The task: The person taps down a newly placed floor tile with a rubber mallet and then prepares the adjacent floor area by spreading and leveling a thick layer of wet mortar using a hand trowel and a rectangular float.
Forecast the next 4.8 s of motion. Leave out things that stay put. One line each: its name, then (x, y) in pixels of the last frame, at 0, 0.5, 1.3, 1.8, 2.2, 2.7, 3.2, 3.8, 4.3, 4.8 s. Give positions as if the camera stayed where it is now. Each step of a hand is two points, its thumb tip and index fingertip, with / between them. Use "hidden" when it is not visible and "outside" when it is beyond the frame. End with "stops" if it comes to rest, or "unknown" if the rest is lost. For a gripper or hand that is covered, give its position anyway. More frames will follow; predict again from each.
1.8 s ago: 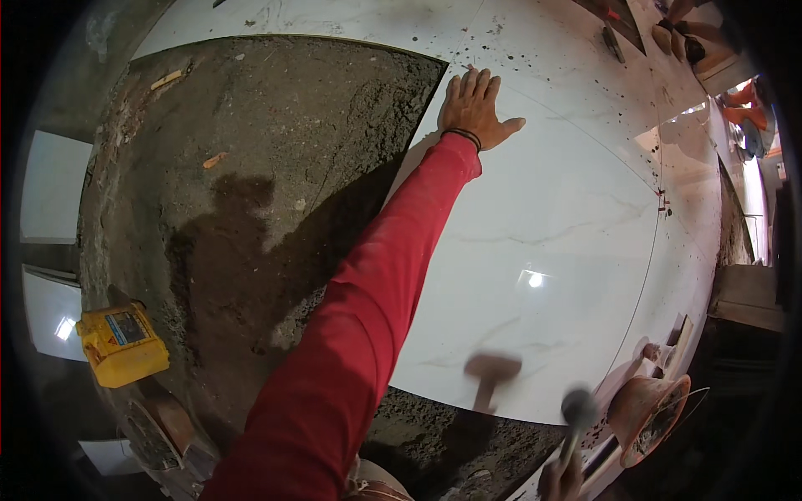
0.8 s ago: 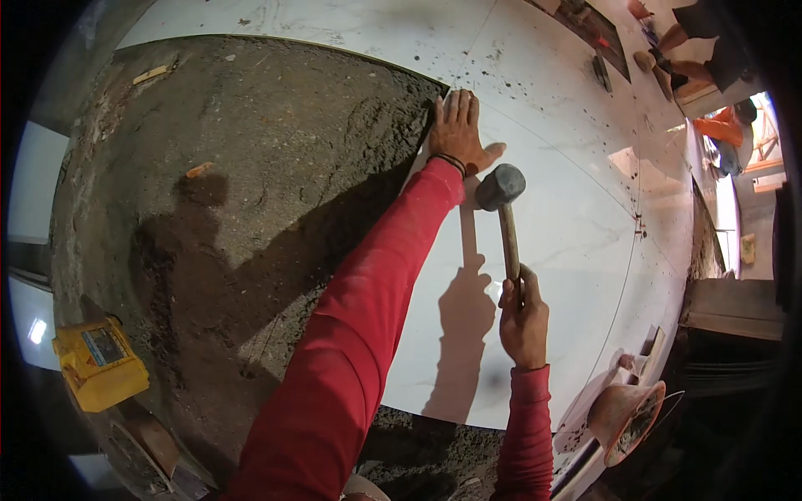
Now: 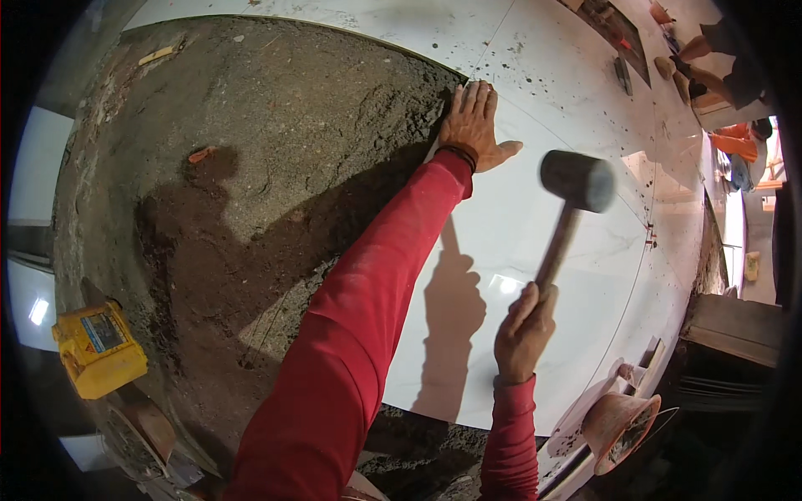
rubber mallet with wooden handle: (563, 225) (545, 225) (580, 223) (595, 197) (600, 249) (570, 251) (559, 238) (593, 191) (583, 250) (589, 329)
left hand: (519, 142)/(492, 87) (510, 132)/(491, 86) (502, 128)/(494, 91) (492, 120)/(492, 91) (490, 117)/(483, 85) (492, 115)/(478, 83) (475, 137)/(474, 104) (454, 132)/(467, 104) (488, 110)/(478, 80) (618, 244)/(632, 230)
right hand: (530, 289)/(527, 298) (529, 285)/(525, 290) (536, 274)/(534, 284) (557, 274)/(560, 270) (545, 285)/(536, 284) (533, 284)/(520, 290) (535, 274)/(521, 281) (545, 264)/(553, 272) (544, 284)/(540, 287) (562, 318)/(554, 309)

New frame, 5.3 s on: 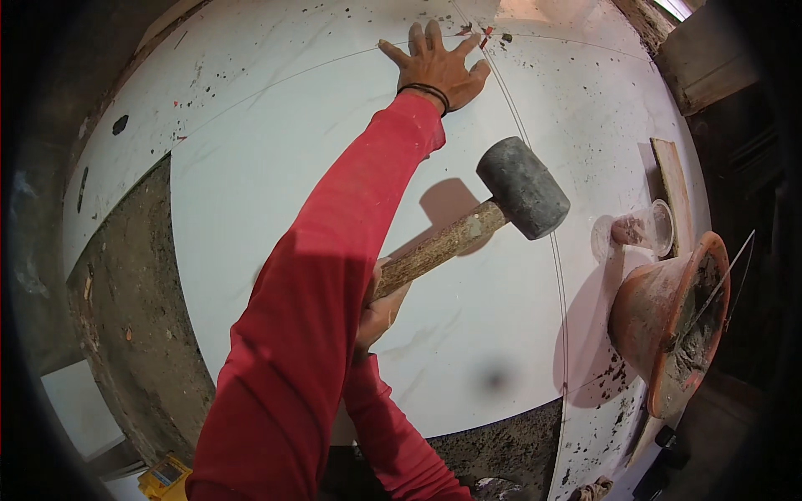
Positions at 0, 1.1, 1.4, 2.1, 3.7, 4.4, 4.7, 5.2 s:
rubber mallet with wooden handle: (470, 228) (437, 195) (377, 233) (303, 270) (282, 243) (321, 258) stops
left hand: (478, 65)/(467, 32) (302, 322)/(279, 284) (290, 413)/(256, 390) (285, 377)/(240, 346) unknown
right hand: (376, 279)/(383, 272) (381, 271)/(377, 271) (359, 331)/(367, 331) (328, 371)/(338, 359) (323, 338)/(292, 289) (238, 374)/(225, 355) (230, 292)/(209, 299) (213, 263)/(201, 267)

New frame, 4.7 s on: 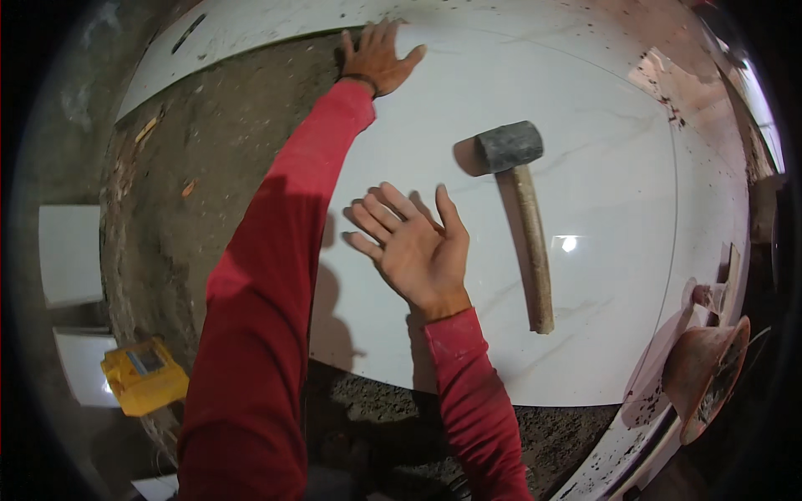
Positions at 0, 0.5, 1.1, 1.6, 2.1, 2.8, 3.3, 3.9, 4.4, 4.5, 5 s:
rubber mallet with wooden handle: (525, 207) (525, 207) (525, 207) (525, 207) (525, 207) (507, 210) (433, 253) (591, 499) outside outside outside
right hand: (439, 189)/(392, 184) (447, 149)/(413, 145) (630, 371)/(615, 351) (682, 247)/(653, 222) (654, 146)/(620, 125) (527, 289)/(539, 272) (480, 331)/(473, 288) outside outside outside outside

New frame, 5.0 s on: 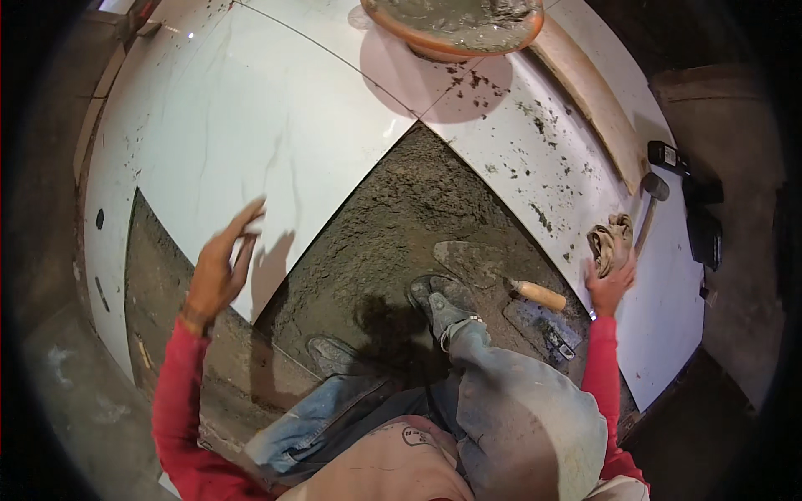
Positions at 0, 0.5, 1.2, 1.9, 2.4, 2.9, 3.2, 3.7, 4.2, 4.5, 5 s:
crumpled beige rag: (610, 244) (470, 83) (610, 282) hidden hidden hidden (604, 324) stops
pointed hand trowel with wooden handle: (493, 272) (493, 272) (493, 272) (431, 258) (366, 244) (331, 321) (323, 306) (443, 340) (455, 385) (441, 382) (416, 395)
rectangular float with black handle: (543, 328) (543, 328) (543, 328) (472, 309) (401, 287) (298, 351) (332, 334) (320, 364) (327, 403) (369, 388) (374, 396)
left hand: (260, 244)/(265, 223) (233, 438)/(263, 416) (240, 386)/(230, 347) (303, 448)/(309, 444) (421, 359)/(408, 329) (286, 350)/(304, 333) (387, 346)/(363, 328) (363, 354)/(329, 341) (355, 398)/(343, 371) (360, 390)/(371, 361) (364, 406)/(384, 383)
right hand: (612, 251)/(631, 242) (454, 120)/(454, 99) (588, 290)/(603, 274) (583, 323)/(590, 311) (424, 304)/(437, 282) (401, 359)/(415, 341) (395, 328)/(380, 316) (491, 349)/(483, 336) (491, 377)/(503, 372) (493, 359)/(482, 352) (459, 376)/(458, 363)

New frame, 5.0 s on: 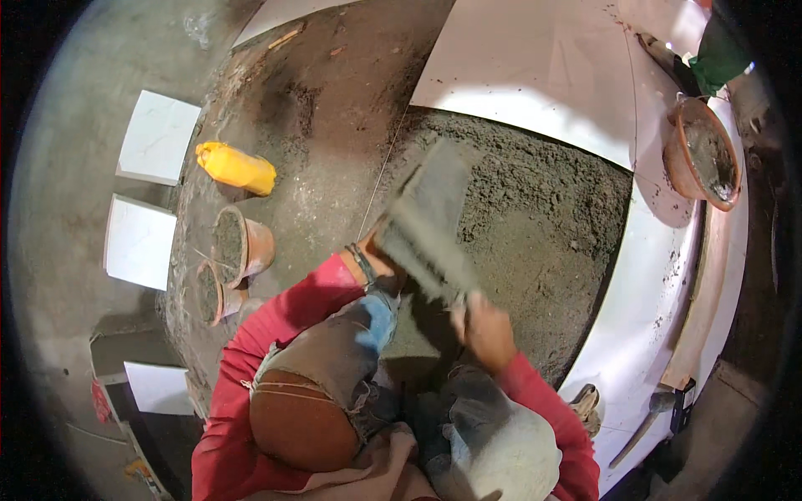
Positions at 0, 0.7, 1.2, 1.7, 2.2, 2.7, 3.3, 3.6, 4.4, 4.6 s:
pointed hand trowel with wooden handle: (439, 257) (492, 225) (496, 228) (423, 228) (499, 221) (466, 226) (373, 308) (480, 177) (406, 231) (433, 206)
rectangular float with black handle: (429, 210) (377, 242) (378, 244) (388, 232) (383, 234) (379, 254) (384, 224) (374, 208) (342, 122) (354, 125)
left hand: (416, 202)/(437, 222) (385, 202)/(379, 223) (372, 226)/(359, 220) (379, 245)/(368, 234) (373, 229)/(363, 230) (370, 220)/(369, 241) (357, 206)/(381, 222) (344, 194)/(372, 205) (301, 111)/(317, 125) (312, 110)/(320, 127)
right hand: (469, 295)/(483, 287) (511, 285)/(514, 262) (506, 282)/(510, 265) (451, 273)/(457, 253) (482, 282)/(492, 273) (469, 285)/(478, 280) (421, 318)/(429, 310) (457, 234)/(471, 231) (413, 284)/(428, 279) (426, 272)/(443, 271)

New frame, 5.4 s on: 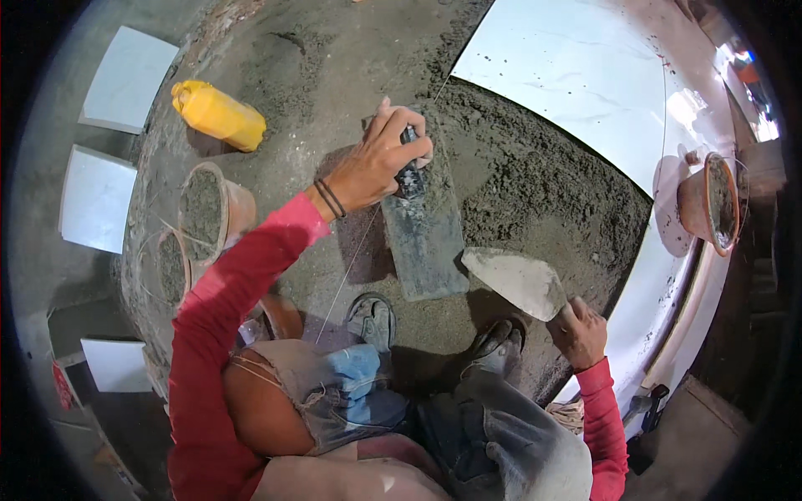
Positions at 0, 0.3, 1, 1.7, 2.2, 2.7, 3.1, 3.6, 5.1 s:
pointed hand trowel with wooden handle: (524, 286) (511, 272) (587, 199) (494, 125) (456, 137) (609, 192) (652, 236) (646, 230) (633, 216)
rectangular float with black handle: (420, 213) (431, 256) (446, 263) (321, 199) (316, 201) (316, 200) (331, 201) (340, 202) (342, 206)
left hand: (395, 168)/(420, 159) (433, 222)/(451, 223) (435, 238)/(440, 235) (325, 217)/(313, 223) (317, 214)/(304, 218) (312, 211)/(303, 216) (326, 210)/(315, 215) (334, 213)/(324, 217) (339, 216)/(328, 218)
right hand: (553, 319)/(561, 305) (553, 301)/(558, 282) (577, 248)/(588, 240) (518, 157)/(528, 146) (490, 169)/(496, 155) (626, 233)/(633, 219) (632, 257)/(636, 264) (620, 251)/(626, 259) (602, 233)/(605, 242)

